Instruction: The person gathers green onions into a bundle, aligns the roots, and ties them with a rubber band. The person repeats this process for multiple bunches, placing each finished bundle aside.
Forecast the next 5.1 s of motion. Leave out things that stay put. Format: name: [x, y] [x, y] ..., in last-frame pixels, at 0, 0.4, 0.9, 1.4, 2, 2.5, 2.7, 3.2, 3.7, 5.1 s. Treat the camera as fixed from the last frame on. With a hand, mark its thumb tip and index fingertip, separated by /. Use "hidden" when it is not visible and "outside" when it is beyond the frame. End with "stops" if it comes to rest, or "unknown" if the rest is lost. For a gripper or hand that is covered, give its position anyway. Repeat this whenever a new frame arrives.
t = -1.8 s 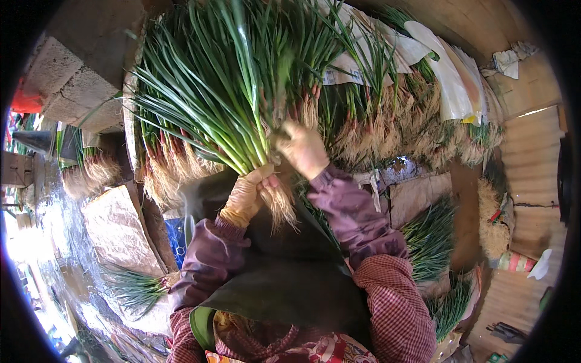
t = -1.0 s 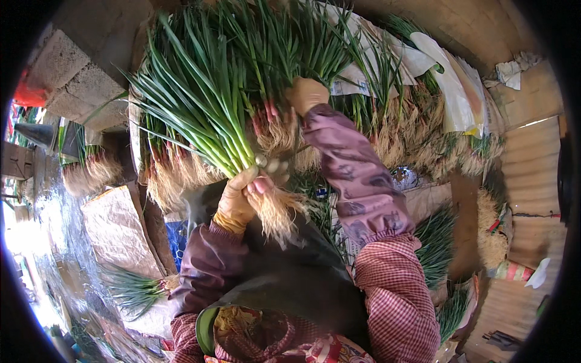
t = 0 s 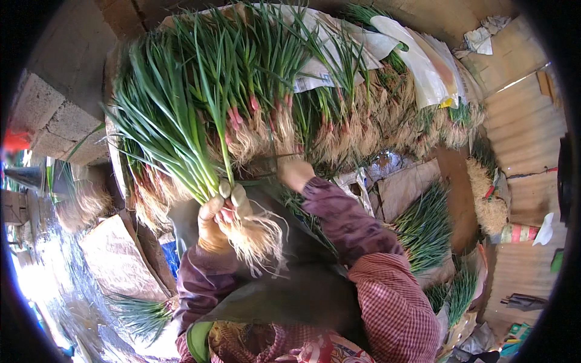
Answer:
large bunch of green onions: [192, 163] [195, 159] [190, 154] [195, 151] [190, 156] [187, 157] [195, 155] [210, 158] [203, 161] [191, 175]
left hand: [215, 198]/[224, 190] [234, 192]/[240, 179] [222, 176]/[229, 169] [228, 173]/[233, 169] [222, 178]/[225, 164] [210, 185]/[220, 159] [209, 190]/[232, 165] [238, 181]/[245, 174] [229, 183]/[235, 171] [225, 203]/[232, 181]
right hand: [279, 173]/[280, 170] [262, 123]/[259, 127] [240, 109]/[240, 103] [244, 143]/[248, 146] [232, 116]/[240, 120] [270, 192]/[283, 187] [241, 110]/[254, 107] [240, 144]/[245, 133] [234, 138]/[239, 139] [314, 93]/[306, 97]

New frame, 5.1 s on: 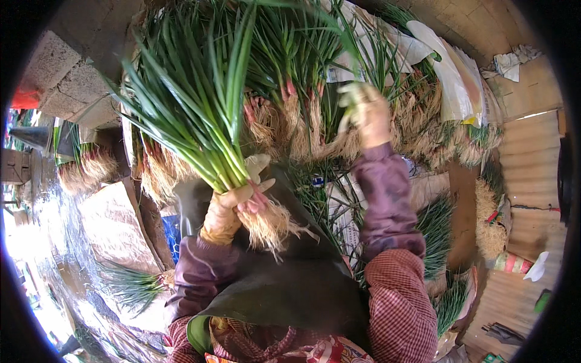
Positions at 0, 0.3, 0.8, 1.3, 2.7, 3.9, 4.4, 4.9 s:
large bunch of green onions: [214, 150] [227, 129] [232, 125] [219, 134] [226, 130] [238, 132] [227, 143] [232, 137]
left hand: [248, 185]/[256, 163] [261, 162]/[270, 146] [258, 157]/[267, 149] [240, 175]/[252, 164] [248, 165]/[263, 150] [269, 165]/[270, 180] [245, 184]/[261, 171] [255, 175]/[269, 160]
right hand: [355, 88]/[345, 89] [306, 74]/[315, 74] [285, 116]/[290, 115] [264, 139]/[263, 148] [280, 76]/[287, 83] [277, 145]/[280, 137] [309, 170]/[310, 164] [291, 114]/[297, 116]

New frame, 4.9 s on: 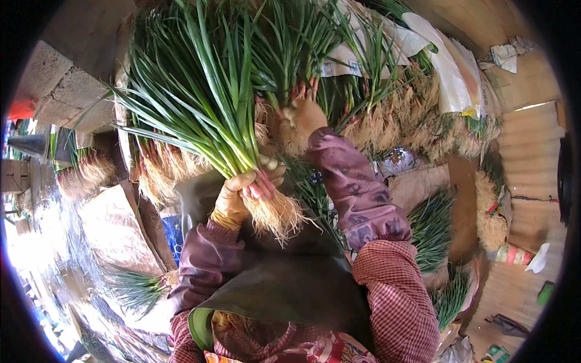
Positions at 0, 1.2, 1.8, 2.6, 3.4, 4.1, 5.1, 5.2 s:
large bunch of green onions: [225, 136] [230, 131] [223, 136] [226, 143] [222, 141] [247, 131] [249, 137] [248, 136]
left hand: [250, 174]/[264, 158] [253, 166]/[263, 155] [237, 178]/[266, 151] [242, 184]/[260, 162] [233, 179]/[254, 153] [273, 174]/[283, 168] [273, 176]/[282, 172] [271, 179]/[278, 178]
right hand: [286, 110]/[291, 111] [269, 135]/[272, 145] [299, 107]/[309, 108] [318, 117]/[311, 126] [312, 179]/[318, 176] [301, 143]/[300, 140] [300, 160]/[297, 147] [284, 162]/[282, 156]

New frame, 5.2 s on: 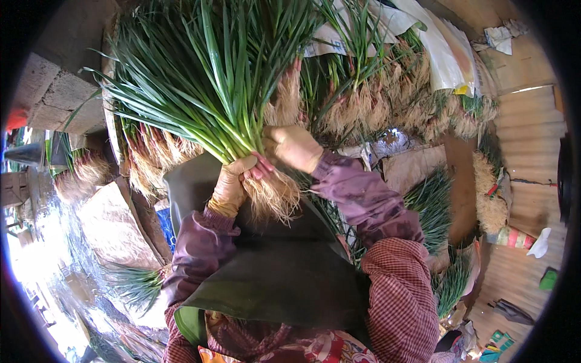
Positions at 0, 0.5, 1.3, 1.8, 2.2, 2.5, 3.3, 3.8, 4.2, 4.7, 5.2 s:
large bunch of green onions: [227, 120] [186, 98] [209, 112] [217, 110] [201, 107] [204, 109] [214, 117] [216, 128] [194, 154] [169, 253] [143, 332]
left hand: [252, 161]/[259, 160] [205, 142]/[221, 106] [215, 156]/[244, 136] [231, 151]/[245, 141] [217, 145]/[239, 129] [213, 156]/[243, 131] [217, 158]/[243, 138] [228, 167]/[246, 155] [207, 183]/[230, 165] [204, 269]/[226, 239] [190, 287]/[206, 285]
right hand: [266, 144]/[265, 138] [287, 78]/[290, 75] [282, 165]/[284, 165] [249, 112]/[249, 118] [290, 128]/[297, 126] [283, 49]/[286, 51] [291, 145]/[296, 140] [248, 128]/[250, 124] [297, 160]/[298, 150] [199, 214]/[171, 237] [171, 258]/[159, 266]

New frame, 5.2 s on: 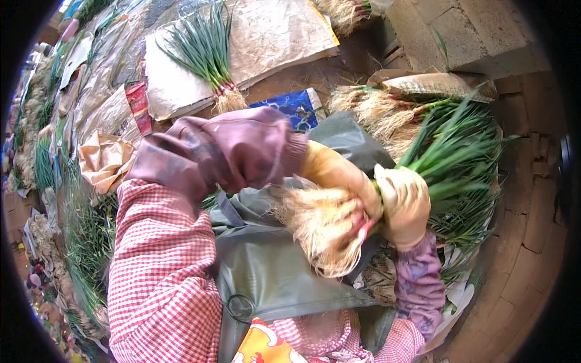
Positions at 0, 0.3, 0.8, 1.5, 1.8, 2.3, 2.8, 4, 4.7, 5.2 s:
large bunch of green onions: [399, 195] [396, 170] [344, 144] [231, 54] [221, 58] [268, 63] [358, 118] stops
small bunch of green onions: hidden hidden hidden hidden hidden [455, 237] [456, 242] [447, 239] [450, 221] [452, 233]
left hand: [374, 219]/[369, 232] [212, 151]/[209, 172] [294, 166]/[309, 168] [243, 67]/[247, 71] [239, 74]/[244, 83] [294, 73]/[293, 68] [441, 224]/[449, 222] [433, 231]/[429, 236] [423, 239]/[418, 245] [432, 234]/[425, 242]
right hand: [384, 187]/[381, 173] [372, 158]/[372, 144] [334, 158]/[323, 136] [376, 134]/[376, 115] [398, 161]/[404, 146] [432, 249]/[437, 246] [452, 235]/[446, 237] [431, 232]/[423, 223] [444, 231]/[437, 237] [427, 242]/[424, 236]

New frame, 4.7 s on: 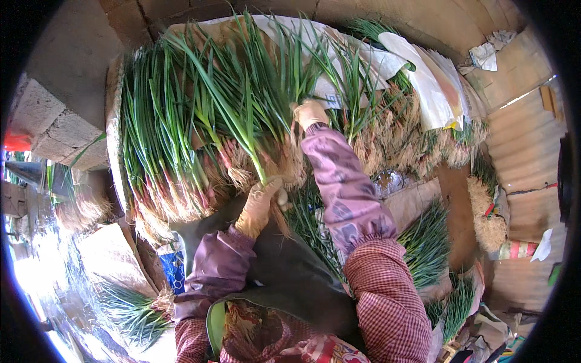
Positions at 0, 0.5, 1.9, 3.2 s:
small bunch of green onions: [249, 145] [258, 153] [257, 149] [241, 164]
left hand: [279, 178]/[291, 179] [268, 175]/[277, 186] [268, 175]/[273, 176] [251, 188]/[263, 198]
right hand: [294, 105]/[302, 113] [297, 146]/[290, 150] [274, 159]/[278, 159] [278, 170]/[276, 170]

